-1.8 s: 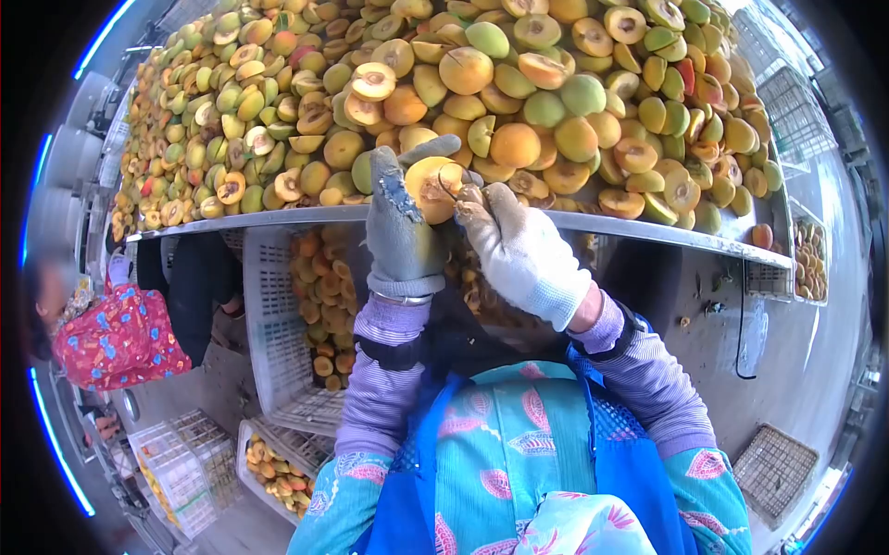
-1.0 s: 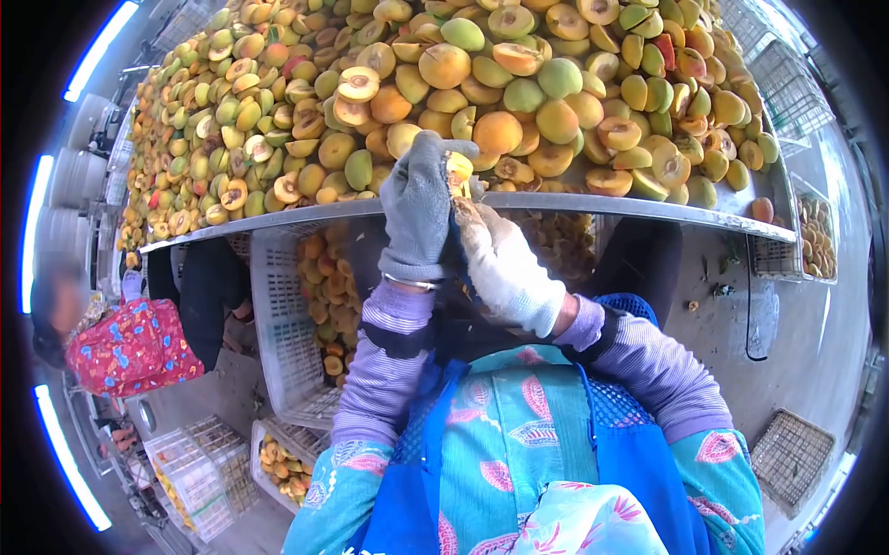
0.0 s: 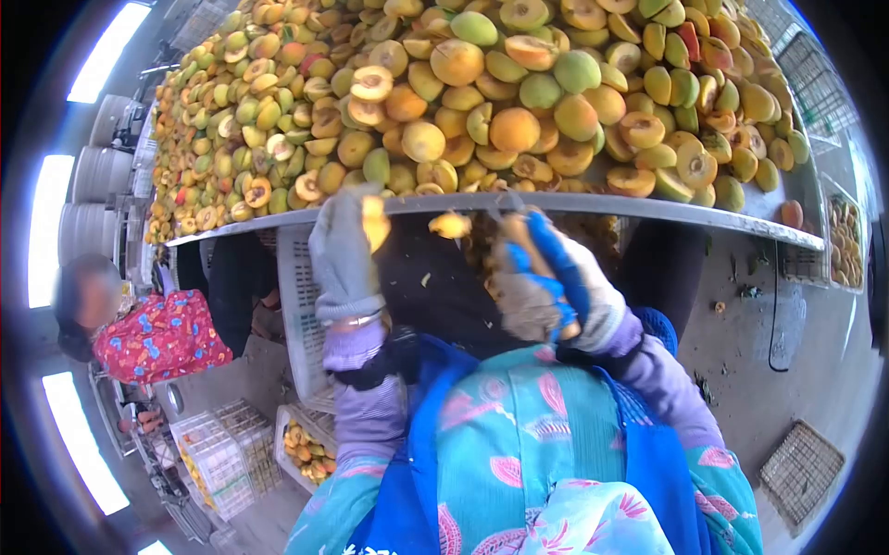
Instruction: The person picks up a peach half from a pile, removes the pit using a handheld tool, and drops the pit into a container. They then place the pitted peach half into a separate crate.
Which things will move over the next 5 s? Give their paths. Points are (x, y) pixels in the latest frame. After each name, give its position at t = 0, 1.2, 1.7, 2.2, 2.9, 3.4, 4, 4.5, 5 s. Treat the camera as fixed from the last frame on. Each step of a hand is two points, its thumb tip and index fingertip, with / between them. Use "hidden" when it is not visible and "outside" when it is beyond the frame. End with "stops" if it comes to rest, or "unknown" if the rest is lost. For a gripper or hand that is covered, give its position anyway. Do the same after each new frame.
wooden-handled pitting tool: (528, 257) (466, 245) (530, 262) (465, 186) (464, 201) (469, 211) (487, 240) (515, 270) (439, 186)
yellow-green peach half: hidden (467, 180) (372, 227) hidden hidden hidden hidden hidden hidden
yellow peach half: (422, 140) (422, 140) (422, 140) (437, 153) (458, 170) (473, 174) (484, 175) hidden hidden
yellow peach half: (356, 148) (356, 148) (356, 148) (356, 148) (356, 148) (356, 148) (356, 148) (380, 152) (418, 160)
left hand: (394, 201)/(373, 183) (450, 143)/(477, 157) (362, 188)/(368, 176) (438, 152)/(435, 125) (430, 137)/(468, 142) (477, 150)/(489, 157) (454, 136)/(501, 152) (368, 148)/(340, 140) (379, 134)/(422, 123)
right hand: (531, 213)/(524, 261) (458, 199)/(450, 241) (530, 225)/(520, 267) (467, 183)/(480, 205) (459, 196)/(467, 216) (466, 191)/(460, 231) (489, 191)/(473, 237) (507, 235)/(507, 275) (433, 188)/(452, 210)

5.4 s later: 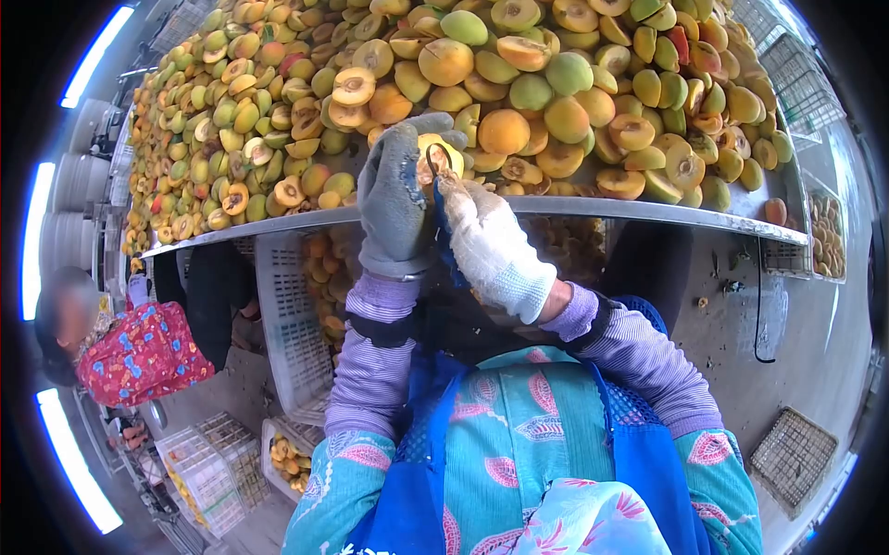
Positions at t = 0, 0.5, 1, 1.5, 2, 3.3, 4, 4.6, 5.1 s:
wooden-handled pitting tool: (446, 185) (475, 242) (499, 230) (508, 270) (427, 191) (461, 206) (459, 207) (471, 283) (505, 284)
yellow peach half: (439, 161) (474, 175) (477, 158) hidden hidden hidden hidden hidden hidden
orange-yellow peach half: (315, 179) (315, 179) (315, 179) (349, 176) (394, 174) (447, 176) (459, 174) (436, 209) hidden
yellow peach half: (288, 191) (288, 191) (288, 191) (288, 191) (288, 191) (288, 191) (288, 191) (288, 191) (350, 192)
left hand: (400, 135)/(440, 125) (467, 132)/(499, 162) (445, 143)/(466, 141) (342, 157)/(316, 164) (411, 182)/(399, 138) (415, 150)/(450, 150) (447, 151)/(473, 156) (385, 184)/(421, 184) (291, 182)/(269, 186)
right hand: (447, 178)/(444, 211) (479, 186)/(456, 242) (506, 183)/(499, 222) (496, 227)/(486, 268) (426, 196)/(438, 208) (463, 210)/(456, 216) (457, 204)/(446, 238) (462, 238)/(467, 280) (495, 242)/(484, 274)

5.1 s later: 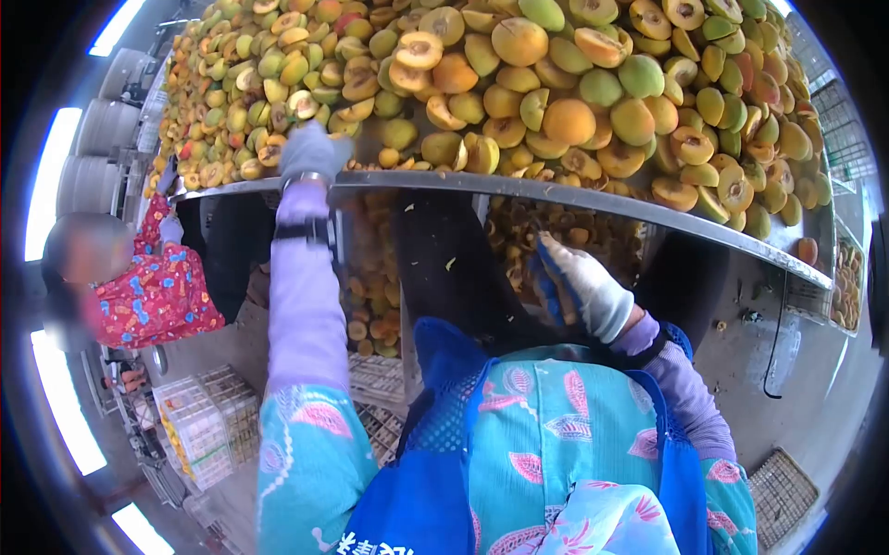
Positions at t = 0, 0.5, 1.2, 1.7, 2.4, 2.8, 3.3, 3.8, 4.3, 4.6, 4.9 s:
wooden-handled pitting tool: (554, 275) (503, 200) (522, 216) (577, 270) (515, 181) (524, 190) (543, 224) (556, 274) (475, 181) (502, 194) (518, 239)
yellow peach half: (411, 156) (493, 174) (530, 179) hidden hidden hidden hidden hidden hidden hidden hidden
yellow peach half: hidden hidden hidden hidden (500, 151) (526, 155) (530, 154) hidden hidden hidden hidden
pale yellow peach half: hidden (339, 156) (339, 156) (339, 156) (339, 156) (339, 156) (339, 156) (381, 152) (431, 150) (507, 166) (531, 175)
left hand: (338, 139)/(313, 141) (481, 166)/(485, 142) (526, 128)/(546, 163) (384, 148)/(364, 150) (481, 109)/(512, 117) (517, 117)/(536, 127) (523, 124)/(550, 147) (334, 153)/(312, 159) (433, 142)/(438, 126) (492, 138)/(508, 141) (508, 125)/(541, 159)
right hand: (551, 230)/(533, 261) (501, 201)/(511, 223) (521, 212)/(498, 242) (580, 228)/(565, 265) (514, 184)/(516, 204) (525, 193)/(516, 189) (555, 174)/(542, 220) (560, 231)/(551, 275) (478, 178)/(485, 204) (501, 190)/(499, 215) (522, 192)/(499, 250)

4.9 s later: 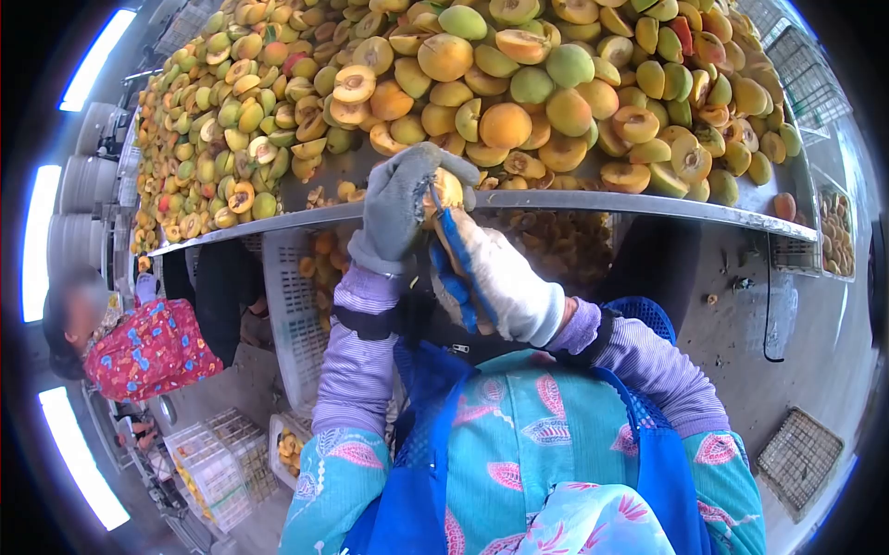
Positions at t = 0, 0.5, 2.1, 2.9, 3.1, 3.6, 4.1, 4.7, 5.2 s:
wooden-handled pitting tool: (453, 253) (510, 261) (512, 258) (451, 197) (453, 204) (471, 242) (505, 253) (456, 207) (453, 221)
pale yellow peach half: (444, 190) (331, 227) hidden hidden hidden hidden hidden hidden hidden
orange-yellow peach half: (354, 83) (354, 83) (354, 83) (436, 179) (444, 177) (472, 183) (326, 222) hidden hidden
yellow peach half: hidden hidden hidden hidden hidden hidden hidden (343, 172) (451, 189)
left hand: (425, 146)/(468, 170) (316, 194)/(341, 197) (314, 200)/(327, 199) (427, 154)/(444, 150) (419, 148)/(452, 150) (459, 143)/(490, 162) (303, 206)/(332, 193) (349, 174)/(355, 145) (432, 158)/(462, 162)
right hand: (447, 207)/(438, 266) (514, 213)/(504, 266) (513, 221)/(510, 269) (449, 195)/(458, 217) (445, 208)/(452, 231) (477, 201)/(468, 258) (515, 218)/(514, 276) (451, 206)/(459, 224) (454, 216)/(453, 232)

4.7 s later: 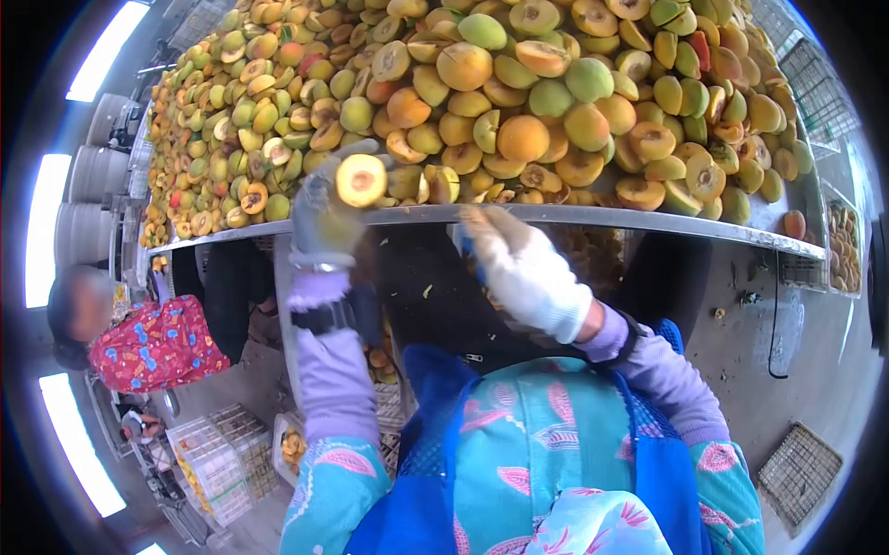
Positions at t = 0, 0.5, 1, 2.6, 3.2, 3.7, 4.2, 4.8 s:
wooden-handled pitting tool: (474, 222) (471, 235) (537, 284) (487, 221) (482, 220) (480, 264) (504, 328) (451, 199)
yellow peach half: (361, 180) (469, 204) (365, 240) hidden hidden hidden hidden hidden
orange peach half: hidden hidden hidden (477, 189) (481, 186) (488, 192) (344, 251) hidden
peach pit with orange flesh: hidden hidden hidden (474, 198) (477, 198) (472, 231) (467, 268) hidden
left hand: (367, 183)/(373, 154) (452, 172)/(481, 177) (370, 207)/(377, 200) (462, 189)/(456, 160) (455, 150)/(481, 154) (482, 157)/(498, 159) (328, 232)/(356, 219) (403, 175)/(403, 156)
right hand: (470, 222)/(476, 237) (472, 231)/(470, 246) (536, 238)/(530, 292) (490, 218)/(498, 235) (480, 215)/(472, 230) (477, 213)/(464, 264) (493, 264)/(493, 323) (453, 200)/(466, 218)

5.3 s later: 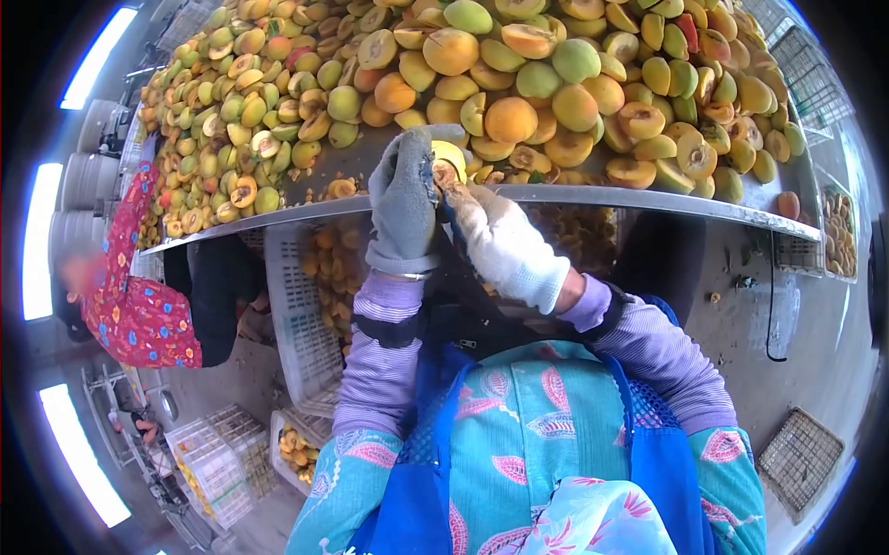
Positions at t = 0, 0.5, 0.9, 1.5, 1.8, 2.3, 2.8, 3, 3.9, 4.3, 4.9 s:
wooden-handled pitting tool: (454, 194) (492, 238) (522, 256) (457, 171) (452, 180) (465, 193) (476, 252) (466, 244) (456, 190) (449, 196) (473, 226)
pale yellow peach half: hidden hidden hidden (425, 140) (432, 153) (460, 154) (456, 182) (445, 175) hidden hidden hidden
yellow-green peach half: hidden hidden (445, 163) (425, 192) hidden hidden hidden hidden (409, 175) (438, 184) (473, 171)
left hand: (422, 135)/(449, 133) (420, 142)/(454, 148) (446, 164)/(430, 145) (427, 140)/(409, 112) (448, 151)/(435, 120) (441, 118)/(454, 124) (452, 153)/(475, 158) (418, 147)/(448, 153) (416, 186)/(422, 149) (432, 155)/(452, 153) (461, 150)/(483, 160)
right hand: (452, 196)/(456, 218) (498, 186)/(499, 239) (519, 207)/(502, 255) (454, 171)/(467, 190) (451, 175)/(456, 202) (463, 190)/(450, 204) (475, 196)/(467, 255) (468, 192)/(463, 257) (449, 193)/(463, 203) (452, 210)/(455, 228) (470, 194)/(462, 254)

